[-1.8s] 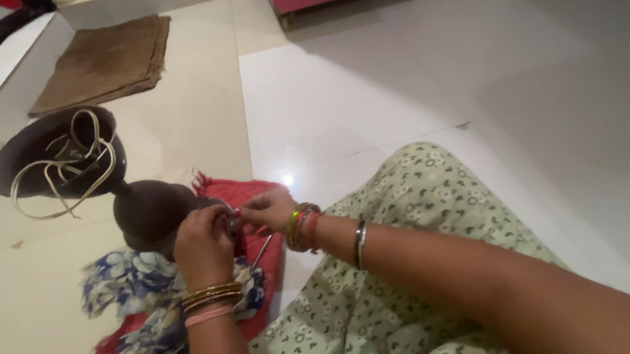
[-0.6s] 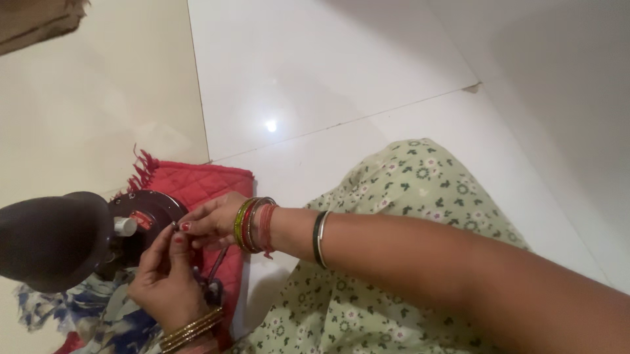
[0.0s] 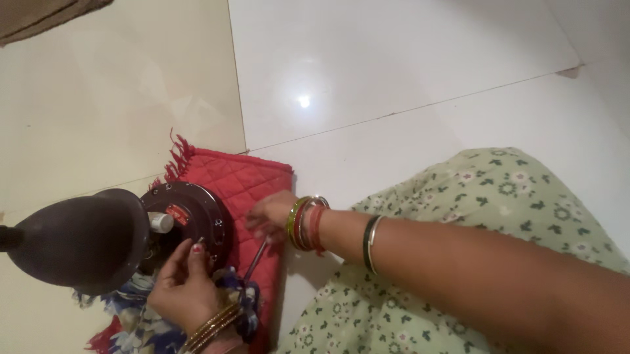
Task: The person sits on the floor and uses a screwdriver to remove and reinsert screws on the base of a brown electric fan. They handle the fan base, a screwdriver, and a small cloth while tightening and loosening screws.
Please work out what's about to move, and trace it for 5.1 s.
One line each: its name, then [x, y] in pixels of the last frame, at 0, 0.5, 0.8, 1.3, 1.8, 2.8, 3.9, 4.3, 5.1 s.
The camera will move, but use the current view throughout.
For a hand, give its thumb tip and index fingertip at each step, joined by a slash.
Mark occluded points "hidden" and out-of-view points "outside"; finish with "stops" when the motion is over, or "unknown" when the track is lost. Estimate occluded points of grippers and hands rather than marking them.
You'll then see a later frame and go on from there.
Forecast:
small metal screw: [201, 240] [227, 230] [232, 229] [236, 227] [235, 228] [231, 229] [234, 225] [231, 226] [222, 229]
left hand: [196, 247]/[188, 240] [225, 236]/[218, 224] [231, 235]/[225, 223] [230, 235]/[228, 224] [235, 236]/[227, 221] [218, 232]/[214, 228] [118, 310]/[104, 306] [85, 324]/[93, 319] [203, 245]/[203, 233]
right hand: [249, 212]/[246, 216] [239, 230]/[236, 230] [237, 229]/[237, 227] [244, 226]/[244, 225] [244, 225]/[245, 228] [242, 225]/[245, 229] [243, 220]/[246, 226] [237, 224]/[241, 232] [229, 223]/[235, 231]

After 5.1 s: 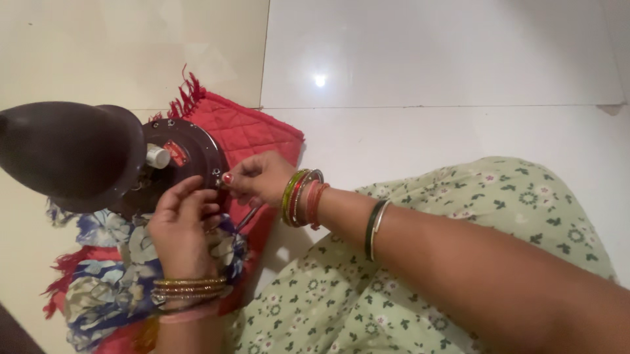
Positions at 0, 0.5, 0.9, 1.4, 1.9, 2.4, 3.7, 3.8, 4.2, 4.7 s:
small metal screw: [219, 181] [228, 177] [222, 176] [207, 186] [212, 191] hidden hidden hidden hidden hidden
left hand: [198, 192]/[200, 181] [228, 183]/[224, 171] [208, 177]/[203, 168] [202, 184]/[196, 177] [209, 191]/[204, 185] [207, 192]/[210, 191] [205, 179]/[199, 175] [214, 176]/[206, 176] [212, 179]/[216, 165] [211, 182]/[216, 167]
right hand: [228, 177]/[231, 186] [234, 174]/[238, 183] [239, 167]/[233, 179] [245, 171]/[234, 177] [245, 172]/[235, 177] [245, 174]/[237, 182] [239, 169]/[230, 187] stops

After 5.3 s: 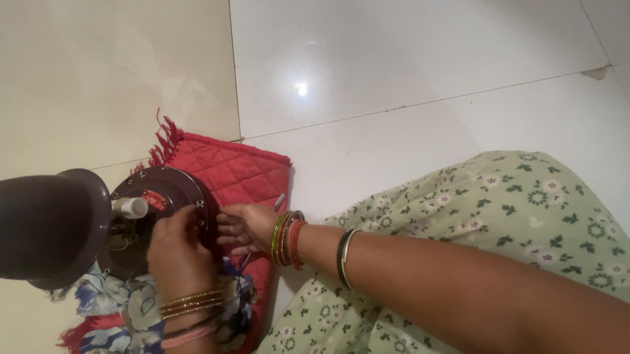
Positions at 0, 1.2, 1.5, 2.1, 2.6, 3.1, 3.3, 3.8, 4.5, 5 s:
left hand: [196, 227]/[195, 212] [206, 222]/[204, 216] [206, 219]/[199, 220] [206, 221]/[199, 222] [205, 222]/[197, 224] [204, 225]/[198, 222] [203, 241]/[205, 222] [211, 231]/[199, 224] [208, 232]/[201, 223] [206, 225]/[201, 224]

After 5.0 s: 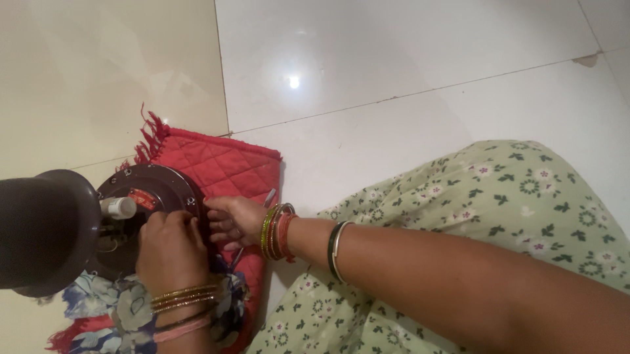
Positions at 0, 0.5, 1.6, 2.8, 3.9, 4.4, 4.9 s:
small metal screw: hidden hidden [191, 239] hidden [194, 218] [191, 222] hidden
left hand: [193, 219]/[187, 219] [190, 217]/[183, 220] [175, 238]/[176, 225] [205, 247]/[193, 216] [213, 244]/[190, 216] [186, 224]/[180, 223] [193, 227]/[193, 220]
right hand: [206, 200]/[210, 214] [207, 198]/[210, 214] [218, 210]/[211, 207] [224, 227]/[202, 215] [212, 239]/[195, 225] [211, 233]/[205, 199] [214, 231]/[204, 199]

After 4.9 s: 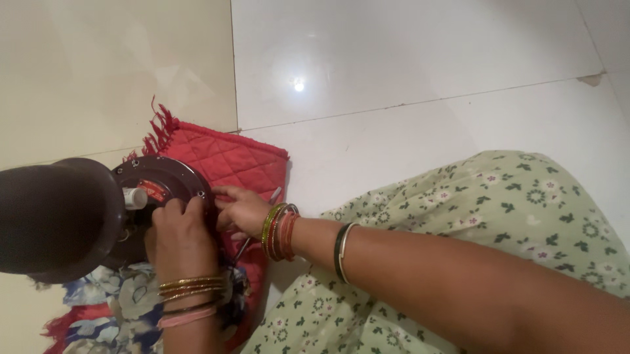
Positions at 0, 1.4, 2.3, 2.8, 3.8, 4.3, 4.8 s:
yellow-handled screwdriver: [241, 251] [210, 285] [201, 257] outside outside outside outside
blue and white floral cloth: [128, 307] [116, 311] [175, 339] stops
left hand: [202, 218]/[202, 210] [149, 314]/[153, 302] [87, 308]/[67, 274] outside unknown
right hand: [220, 223]/[212, 191] [224, 230]/[259, 219] [269, 198]/[306, 196] [266, 286]/[284, 260] [216, 187]/[206, 196] [232, 184]/[229, 200] [234, 185]/[232, 199]

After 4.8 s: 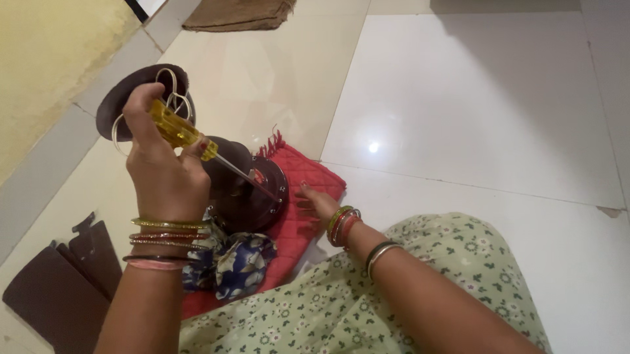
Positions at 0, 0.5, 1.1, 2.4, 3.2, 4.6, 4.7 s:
yellow-handled screwdriver: [214, 154] [222, 150] [217, 151] [224, 147] [224, 147] [229, 144] [230, 144]
left hand: [197, 137]/[158, 87] [195, 137]/[170, 79] [206, 123]/[162, 89] [218, 121]/[171, 73] [220, 121]/[175, 76] [224, 118]/[182, 72] [224, 116]/[182, 73]
right hand: [303, 184]/[295, 195] [292, 210]/[285, 201] [295, 202]/[285, 194] stops

